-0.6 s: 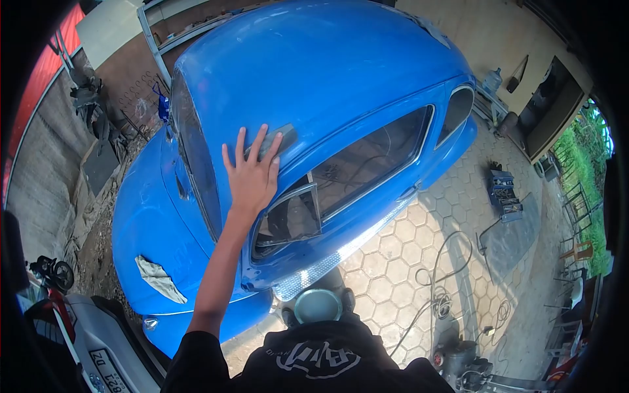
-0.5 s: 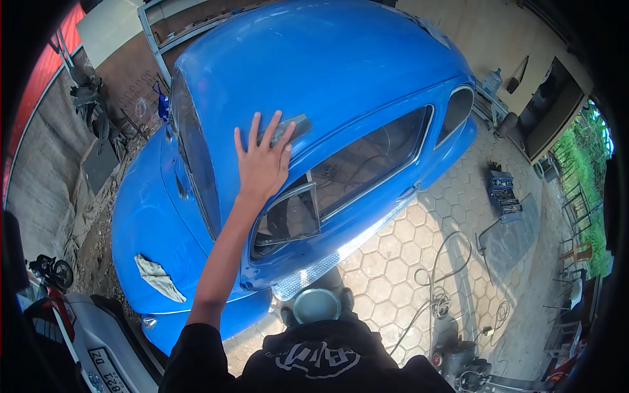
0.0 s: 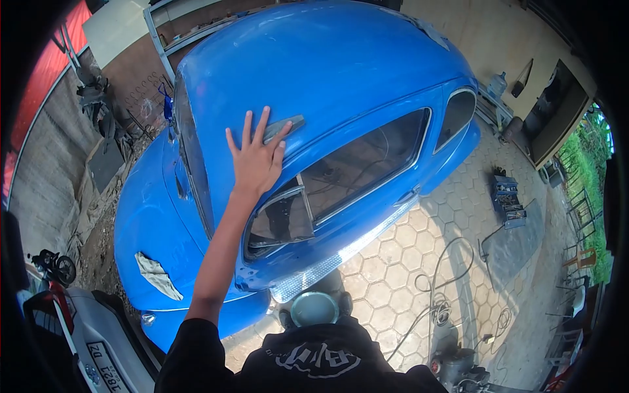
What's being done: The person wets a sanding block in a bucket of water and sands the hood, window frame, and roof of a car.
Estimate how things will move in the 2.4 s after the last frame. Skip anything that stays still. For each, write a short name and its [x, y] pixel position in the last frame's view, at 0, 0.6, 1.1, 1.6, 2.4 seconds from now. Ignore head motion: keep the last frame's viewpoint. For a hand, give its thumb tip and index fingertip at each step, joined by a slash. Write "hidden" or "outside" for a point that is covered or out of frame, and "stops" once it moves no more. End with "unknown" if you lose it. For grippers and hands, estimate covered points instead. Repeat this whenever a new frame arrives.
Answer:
gray sanding block: [281, 131] [305, 114] [241, 165] [265, 165] [411, 81]
left hand: [275, 146]/[283, 130] [305, 123]/[315, 108] [245, 176]/[243, 166] [268, 178]/[268, 160] [420, 91]/[411, 75]
right hand: [362, 341]/[366, 343] [364, 340]/[368, 341] [382, 334]/[382, 335] [385, 306]/[384, 304] [424, 289]/[424, 291]

